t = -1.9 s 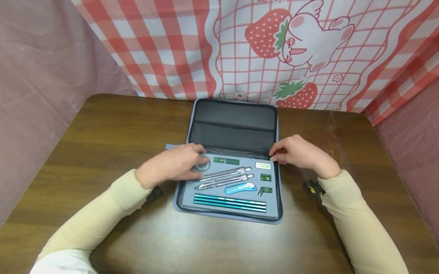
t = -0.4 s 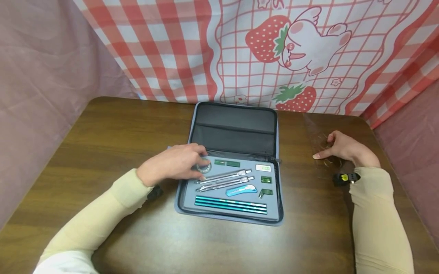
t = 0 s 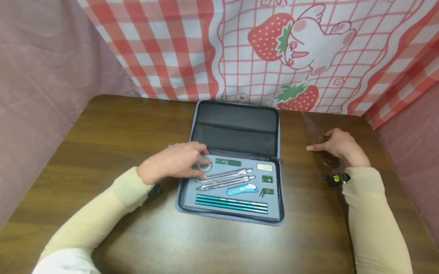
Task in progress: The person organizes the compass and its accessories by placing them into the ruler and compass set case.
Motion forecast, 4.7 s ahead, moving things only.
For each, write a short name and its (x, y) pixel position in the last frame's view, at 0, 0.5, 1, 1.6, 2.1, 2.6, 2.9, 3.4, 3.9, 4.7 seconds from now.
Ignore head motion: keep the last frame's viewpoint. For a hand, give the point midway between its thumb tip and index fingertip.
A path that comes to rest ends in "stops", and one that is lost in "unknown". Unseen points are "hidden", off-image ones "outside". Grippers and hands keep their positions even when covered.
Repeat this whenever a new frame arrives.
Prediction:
clear plastic triangle ruler: (325, 151) (323, 151) (321, 154) (320, 153) (322, 154) (324, 158) (318, 167) (320, 167) (321, 166) (309, 142)
right hand: (320, 142) (316, 140) (310, 142) (313, 144) (339, 163) (337, 166) (317, 140) (287, 134) (292, 127) (336, 91)

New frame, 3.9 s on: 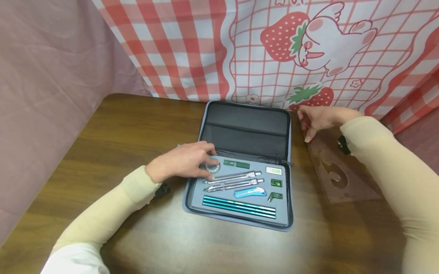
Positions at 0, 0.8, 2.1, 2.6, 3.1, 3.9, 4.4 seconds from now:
clear plastic triangle ruler: (335, 171) (323, 147) (257, 137) (266, 116) (276, 102) (273, 112) (272, 114)
left hand: (220, 171) (220, 171) (261, 124) (249, 104) (234, 111) (217, 104) (217, 100)
right hand: (305, 130) (353, 93) (270, 88) (304, 107) (310, 99) (306, 104) (304, 105)

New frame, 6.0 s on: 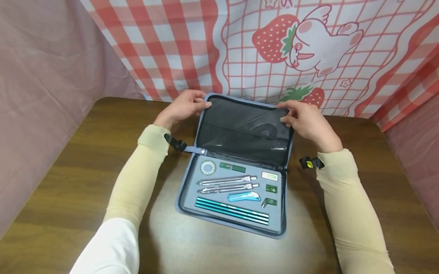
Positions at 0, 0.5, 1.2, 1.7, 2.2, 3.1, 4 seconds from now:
blue zippered compass set case: (238, 165) (238, 165) (237, 165) (242, 161) (244, 160) (246, 157) (245, 166)
clear plastic triangle ruler: (259, 130) (259, 136) (257, 139) (260, 135) (261, 135) (262, 132) (264, 141)
left hand: (211, 106) (211, 105) (210, 105) (212, 102) (213, 102) (213, 102) (212, 119)
right hand: (283, 113) (287, 120) (291, 113) (297, 108) (303, 106) (304, 109) (300, 134)

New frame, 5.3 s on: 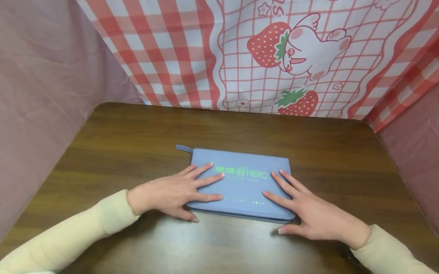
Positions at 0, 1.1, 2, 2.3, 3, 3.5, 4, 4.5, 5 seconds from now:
left hand: (214, 209) (215, 207) (220, 199) (222, 195) unknown
right hand: (276, 210) (287, 161) (290, 161) (291, 154) (298, 165) (300, 187) (301, 206) (289, 218) (269, 216)

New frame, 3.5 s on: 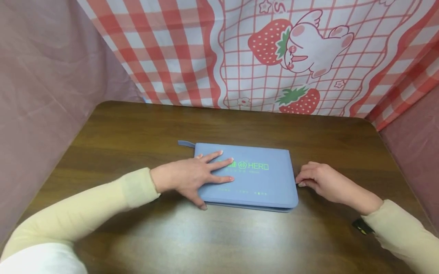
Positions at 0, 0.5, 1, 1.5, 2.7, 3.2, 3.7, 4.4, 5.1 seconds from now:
right hand: (301, 186) (303, 205) (290, 217) (270, 215) (218, 209) (224, 210) (249, 199) stops

